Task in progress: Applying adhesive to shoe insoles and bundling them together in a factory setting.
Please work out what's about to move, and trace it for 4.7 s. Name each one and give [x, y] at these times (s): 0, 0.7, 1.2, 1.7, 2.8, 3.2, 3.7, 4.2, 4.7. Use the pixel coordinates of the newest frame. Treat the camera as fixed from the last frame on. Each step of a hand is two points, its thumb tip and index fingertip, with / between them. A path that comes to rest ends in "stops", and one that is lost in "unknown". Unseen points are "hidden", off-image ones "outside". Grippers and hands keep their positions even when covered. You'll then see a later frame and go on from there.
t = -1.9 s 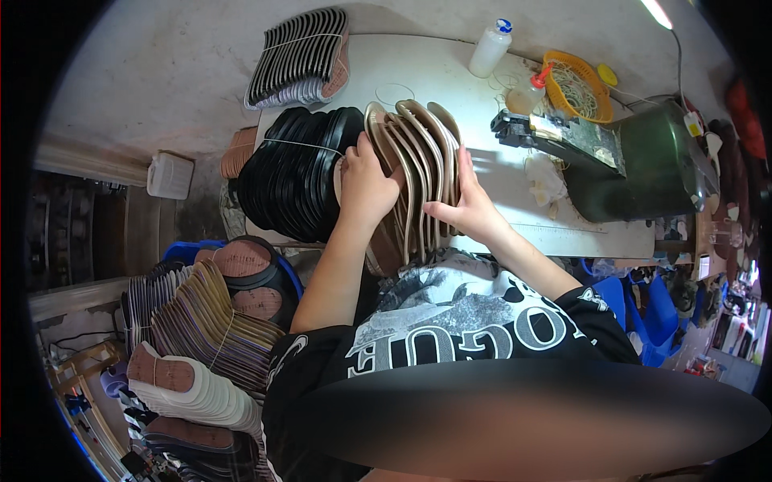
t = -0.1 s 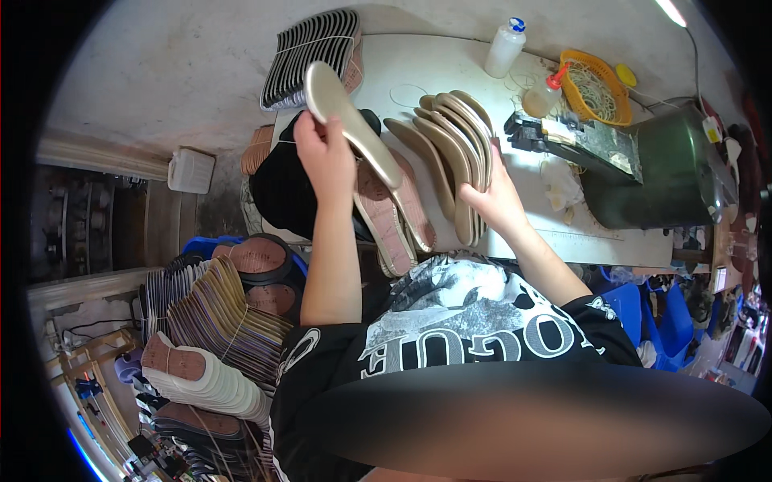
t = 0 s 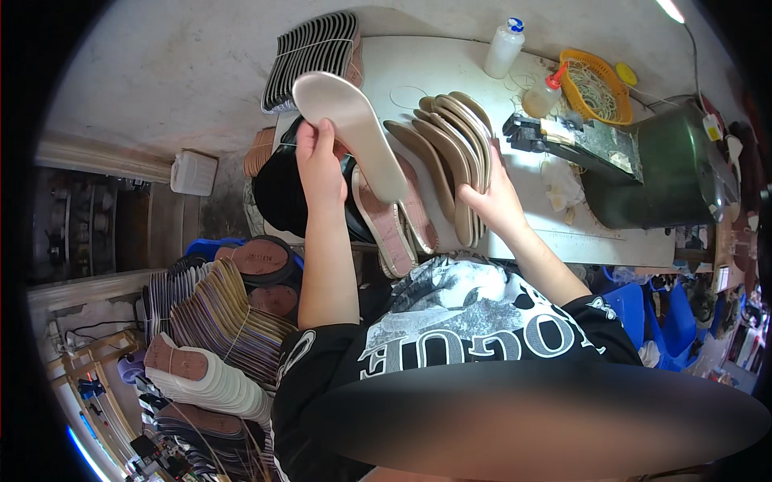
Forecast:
stack of gold insoles: [449, 169] [437, 175] [428, 180] [430, 178] [431, 172] [429, 173] [425, 178] [423, 184] [427, 183]
gold insole: [352, 133] [384, 197] [386, 205] [397, 191] hidden hidden hidden hidden hidden
left hand: [327, 122]/[336, 115] [423, 216]/[406, 225] [405, 248]/[378, 241] [427, 202]/[394, 178] [407, 164]/[394, 135] [404, 165]/[404, 136] [410, 177]/[395, 151] [404, 181]/[384, 151] [415, 173]/[392, 157]
right hand: [465, 188]/[490, 143] [438, 202]/[480, 145] [445, 194]/[480, 147] [442, 193]/[479, 144] [439, 200]/[475, 148] [436, 201]/[469, 143] [436, 201]/[463, 146] [421, 211]/[449, 158] [449, 193]/[461, 160]

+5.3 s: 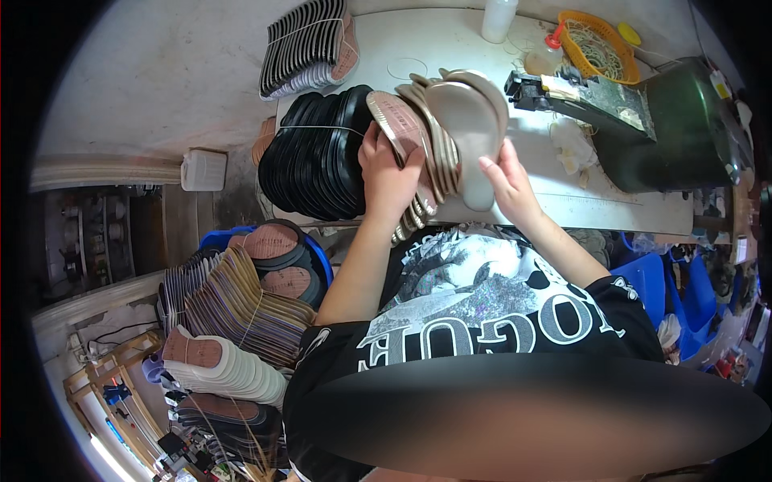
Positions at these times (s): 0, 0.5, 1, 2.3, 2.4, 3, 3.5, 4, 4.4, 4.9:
stack of gold insoles: [432, 157] [441, 141] [441, 141] [445, 140] [447, 141] [436, 147] [438, 141] [441, 142] [443, 153] [443, 153]
small bunch of gold insoles: [470, 133] [489, 176] [498, 180] [482, 135] [481, 135] hidden hidden hidden hidden hidden
pair of pink-backed gold insoles: [402, 145] [395, 148] [335, 164] [387, 147] [396, 148] [392, 145] [429, 133] hidden hidden hidden
left hand: [418, 154]/[390, 126] [405, 144]/[390, 133] [324, 164]/[317, 143] [362, 134]/[375, 120] [368, 135]/[378, 120] [393, 145]/[366, 121] [442, 160]/[420, 118] [440, 135]/[391, 108] [455, 159]/[420, 127] [431, 150]/[416, 113]
right hand: [484, 162]/[479, 143] [505, 193]/[500, 174] [516, 196]/[514, 179] [474, 152]/[479, 135] [474, 152]/[479, 136] [476, 153]/[480, 139] [474, 155]/[477, 139] [473, 141]/[484, 131] [480, 169]/[494, 142] [485, 165]/[492, 145]

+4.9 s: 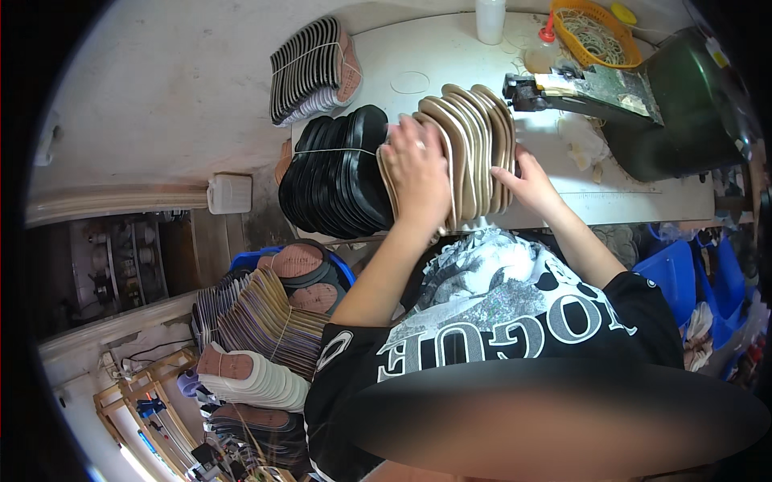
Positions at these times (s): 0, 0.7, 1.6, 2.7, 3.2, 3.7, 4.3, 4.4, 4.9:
stack of gold insoles: [452, 163] [451, 159] [441, 175] [435, 171] [437, 170] [427, 151] [447, 195] [448, 195] [451, 205]
left hand: [441, 161]/[421, 126] [449, 176]/[392, 147] [396, 241]/[386, 230] [433, 246]/[398, 177] [438, 232]/[430, 193] [399, 174]/[391, 165] [465, 238]/[476, 243] [462, 248]/[471, 249] [414, 161]/[410, 152]
right hand: [497, 170]/[502, 148] [482, 154]/[496, 133] [485, 166]/[498, 143] [496, 198]/[511, 128] [478, 178]/[491, 109] [428, 128]/[457, 81] [431, 164]/[432, 132] [433, 161]/[433, 129] [434, 179]/[428, 141]

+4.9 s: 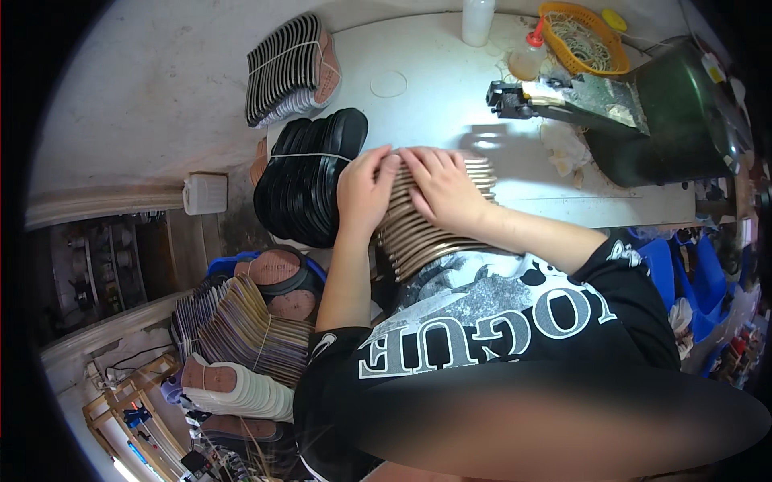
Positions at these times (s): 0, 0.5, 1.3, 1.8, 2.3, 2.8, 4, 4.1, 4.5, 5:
stack of gold insoles: [434, 211] [456, 213] [453, 221] [450, 215] [452, 217] [454, 215] [445, 216] [445, 217] [447, 217] [432, 173]
rubber band: [387, 83] [395, 84] [439, 152] [519, 191] [494, 169] [489, 165] [488, 181] [497, 189] [486, 199] [461, 141]
left hand: [398, 166]/[394, 156] [444, 187]/[415, 165] [438, 180]/[416, 166] [434, 189]/[429, 155] [438, 189]/[435, 157] [462, 168]/[447, 154] [466, 167]/[426, 172] [459, 175]/[421, 177] [452, 182]/[418, 175] [413, 127]/[387, 146]
right hand: [417, 185]/[413, 146] [398, 97]/[401, 87] [439, 150]/[434, 146] [485, 180]/[497, 178] [472, 149]/[472, 162] [479, 184]/[482, 143] [469, 201]/[463, 162] [476, 207]/[464, 163] [509, 264]/[505, 204] [482, 170]/[502, 141]

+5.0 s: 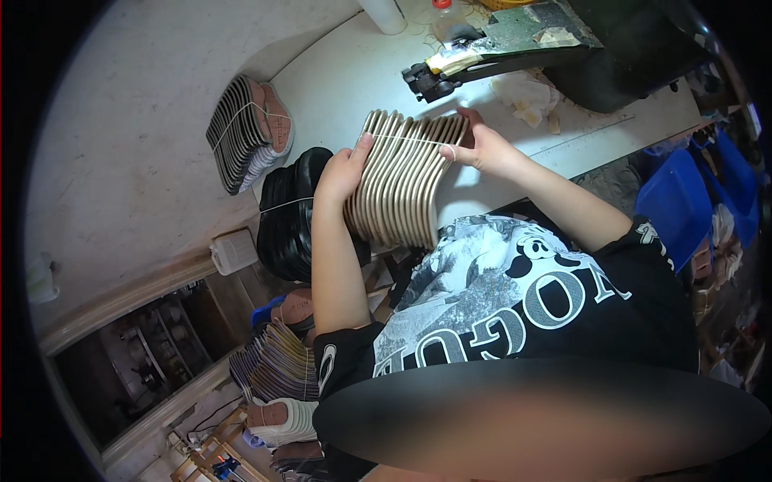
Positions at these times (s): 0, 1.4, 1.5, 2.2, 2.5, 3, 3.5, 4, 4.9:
stack of gold insoles: [402, 175] [397, 184] [389, 193] [343, 216] [376, 182] [366, 189] [378, 209] [388, 200] [414, 186]
rubber band: [404, 139] [390, 195] [380, 210] [315, 299] [345, 256] [340, 255] [349, 285] [372, 283] [415, 272]
left hand: [366, 140]/[357, 163] [369, 152]/[366, 159] [351, 169]/[349, 167] [295, 258]/[290, 211] [320, 229]/[312, 190] [288, 196]/[321, 161] [302, 220]/[319, 173] [297, 238]/[316, 176] [414, 248]/[336, 181]
right hand: [440, 156]/[460, 114] [432, 159]/[424, 171] [421, 161]/[410, 172] [416, 216]/[385, 165] [429, 189]/[415, 139] [395, 187]/[374, 89] [440, 225]/[428, 97] [476, 206]/[466, 109] [481, 116]/[440, 103]

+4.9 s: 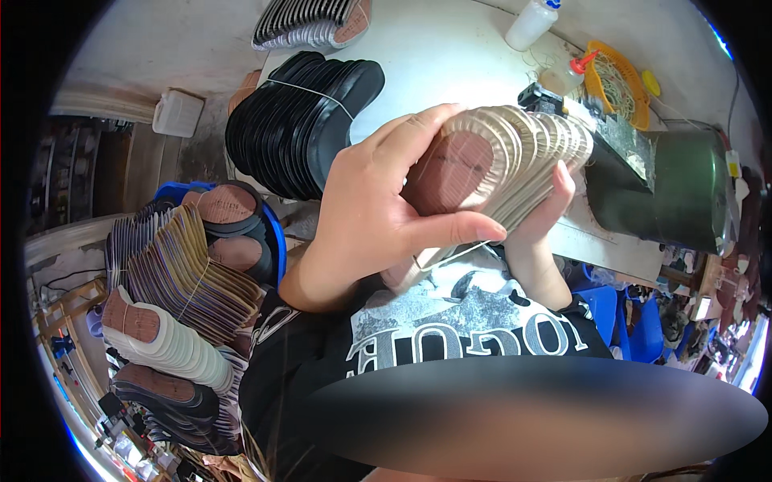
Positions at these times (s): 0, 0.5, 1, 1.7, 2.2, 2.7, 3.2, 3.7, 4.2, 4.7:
stack of gold insoles: [489, 175] [443, 152] [413, 142] [429, 136] [428, 138] [490, 119] stops
rubber band: [458, 254] [438, 188] [409, 134] [455, 139] stops
gold insole: hidden hidden [360, 139] [362, 125] [286, 165] [501, 187] [454, 206] [460, 186] [478, 201] [437, 119]
left hand: [488, 232]/[455, 112] [426, 119]/[400, 93] [361, 153]/[352, 141] [343, 177]/[341, 164] [243, 227]/[252, 180] [478, 209]/[472, 197] [472, 140]/[471, 99] [463, 149]/[479, 136] [481, 213]/[503, 180] [470, 197]/[518, 178]
right hand: [562, 168]/[534, 131] [499, 131]/[486, 117] [443, 169]/[465, 125] [370, 184]/[375, 127] [380, 194]/[377, 132] [504, 192]/[479, 165] [454, 185]/[422, 203] [478, 204]/[452, 210] [494, 202]/[501, 175] [522, 187]/[493, 189]

